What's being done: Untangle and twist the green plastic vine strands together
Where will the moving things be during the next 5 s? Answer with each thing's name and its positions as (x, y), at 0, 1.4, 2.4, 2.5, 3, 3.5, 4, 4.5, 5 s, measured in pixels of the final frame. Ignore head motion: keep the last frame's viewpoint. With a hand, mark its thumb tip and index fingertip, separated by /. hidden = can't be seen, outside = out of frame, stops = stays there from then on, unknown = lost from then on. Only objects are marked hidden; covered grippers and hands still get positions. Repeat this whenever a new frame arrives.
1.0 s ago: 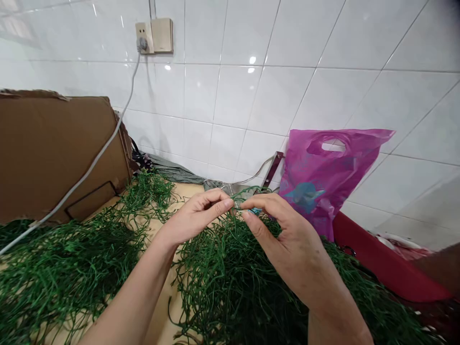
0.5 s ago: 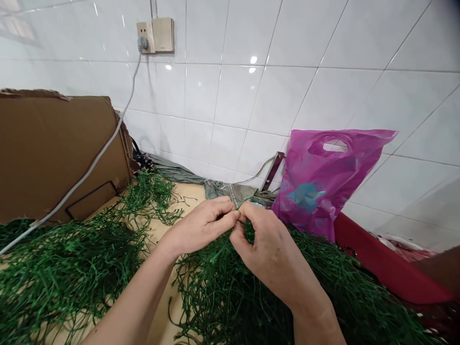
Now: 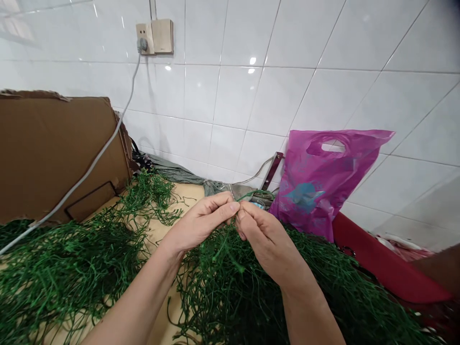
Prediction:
green plastic vine sprig: (239, 201) (227, 190) (238, 201) (239, 202) (236, 209) (226, 187) (235, 192) (232, 202) (235, 204)
left hand: (238, 203)/(224, 220) (233, 197)/(225, 204) (239, 209)/(233, 214) (239, 210)/(233, 216) (235, 218)/(223, 224) (230, 196)/(225, 208) (238, 202)/(232, 216) (236, 207)/(227, 216) (239, 211)/(222, 220)
right hand: (237, 211)/(247, 232) (241, 202)/(229, 209) (242, 207)/(239, 205) (242, 207)/(237, 204) (242, 214)/(237, 218) (275, 215)/(265, 211) (244, 209)/(234, 202) (237, 211)/(229, 205) (242, 213)/(232, 219)

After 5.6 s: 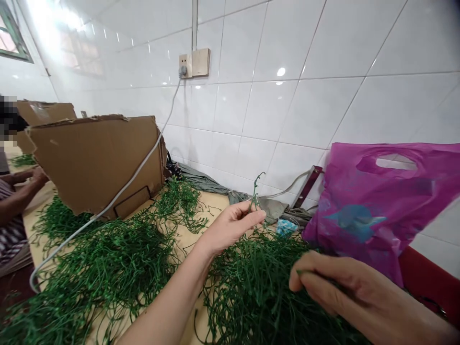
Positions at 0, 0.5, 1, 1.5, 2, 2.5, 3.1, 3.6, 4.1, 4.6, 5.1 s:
green plastic vine sprig: (254, 199) (263, 204) (256, 200) (258, 200) (245, 197) (243, 194) hidden hidden hidden hidden hidden
branched green plastic vine strand: hidden hidden hidden hidden hidden hidden (295, 219) (241, 204) (244, 206) stops
left hand: (270, 213)/(258, 223) (275, 221)/(279, 222) (269, 211)/(269, 210) (272, 212)/(273, 215) (251, 193)/(244, 213) (249, 188)/(257, 201) (255, 195)/(248, 200) (263, 209)/(263, 204) (268, 209)/(261, 212) (271, 215)/(265, 213) (267, 213)/(266, 211)
right hand: (293, 274)/(294, 291) (280, 226)/(273, 208) (263, 219)/(258, 228) (265, 220)/(253, 219) (281, 230)/(277, 249) (286, 243)/(279, 238) (275, 222)/(277, 229) (272, 237)/(264, 218) (284, 230)/(280, 237) (290, 227)/(279, 228) (282, 243)/(277, 243)

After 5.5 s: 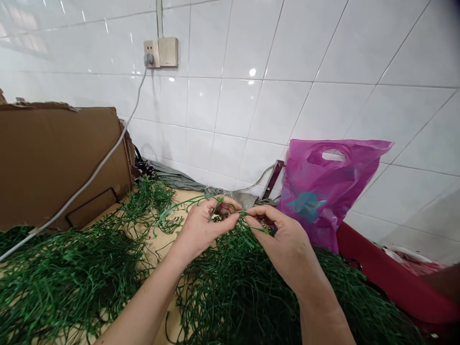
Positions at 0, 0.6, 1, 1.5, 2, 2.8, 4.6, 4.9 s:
branched green plastic vine strand: (223, 202) (227, 212) (233, 219) (235, 210) (236, 204) (237, 234) (231, 198) (242, 204)
left hand: (236, 214)/(239, 210) (239, 220)/(241, 223) (239, 218)/(235, 231) (240, 216)/(235, 226) (242, 220)/(238, 225) (244, 223)/(240, 239) (245, 214)/(237, 208) (247, 220)/(245, 213)
right hand: (250, 217)/(244, 216) (249, 224)/(244, 230) (259, 219)/(257, 224) (249, 217)/(242, 212) (250, 218)/(250, 220) (259, 227)/(258, 246) (266, 238)/(266, 223) (243, 221)/(239, 219)

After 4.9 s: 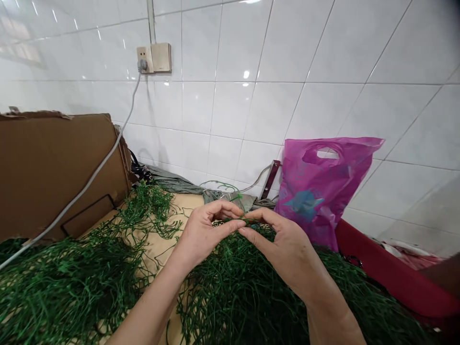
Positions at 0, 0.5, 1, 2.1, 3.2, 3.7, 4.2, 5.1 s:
branched green plastic vine strand: (239, 207) (230, 235) (212, 238) (240, 214) (227, 221) (234, 208) (218, 252) (240, 212)
left hand: (245, 222)/(242, 215) (243, 218)/(235, 234) (226, 229)/(208, 249) (243, 220)/(240, 215) (232, 201)/(229, 206) (248, 215)/(240, 210) (227, 213)/(218, 234) (245, 214)/(238, 215)
right hand: (241, 224)/(237, 222) (245, 219)/(245, 235) (253, 235)/(251, 259) (243, 220)/(241, 218) (229, 218)/(230, 234) (238, 213)/(245, 230) (279, 218)/(279, 247) (240, 220)/(237, 214)

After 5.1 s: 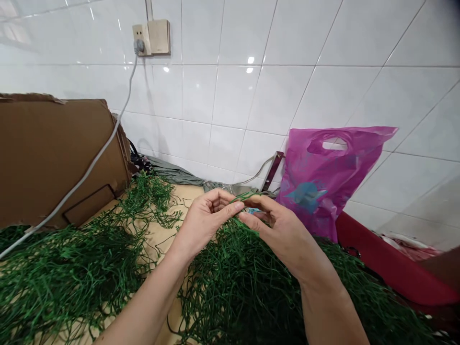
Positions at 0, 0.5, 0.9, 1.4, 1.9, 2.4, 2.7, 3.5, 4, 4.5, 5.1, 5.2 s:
branched green plastic vine strand: (240, 201) (243, 210) (221, 214) (195, 191) (235, 199) (215, 226) (218, 211) (233, 204) (236, 209) (239, 215) (241, 206) (241, 208)
right hand: (241, 210)/(237, 204) (245, 213)/(240, 218) (224, 214)/(213, 216) (220, 255)/(235, 279) (235, 204)/(229, 206) (222, 219)/(218, 236) (243, 265)/(240, 299) (233, 211)/(233, 213) (241, 216)/(237, 212) (247, 221)/(240, 220) (258, 202)/(245, 208) (247, 209)/(240, 210)

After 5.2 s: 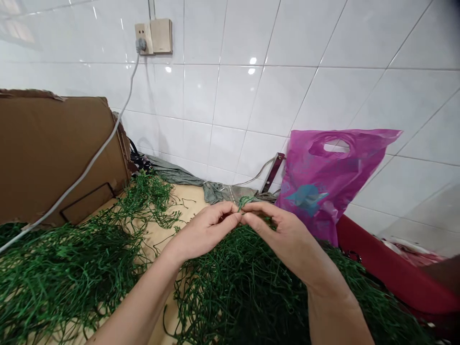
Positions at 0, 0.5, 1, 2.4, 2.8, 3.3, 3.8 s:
branched green plastic vine strand: (241, 210) (242, 220) (235, 202) (244, 206) (242, 210) stops
left hand: (242, 212)/(235, 227) (243, 212)/(238, 230) (239, 202)/(238, 205) (245, 210)/(239, 205) (235, 215)/(241, 207) (237, 214)/(233, 206) (231, 210)/(235, 206)
right hand: (247, 211)/(240, 212) (244, 217)/(241, 232) (268, 230)/(260, 237) (245, 210)/(242, 210) (246, 217)/(244, 217) (242, 213)/(241, 214) (238, 214)/(234, 211)

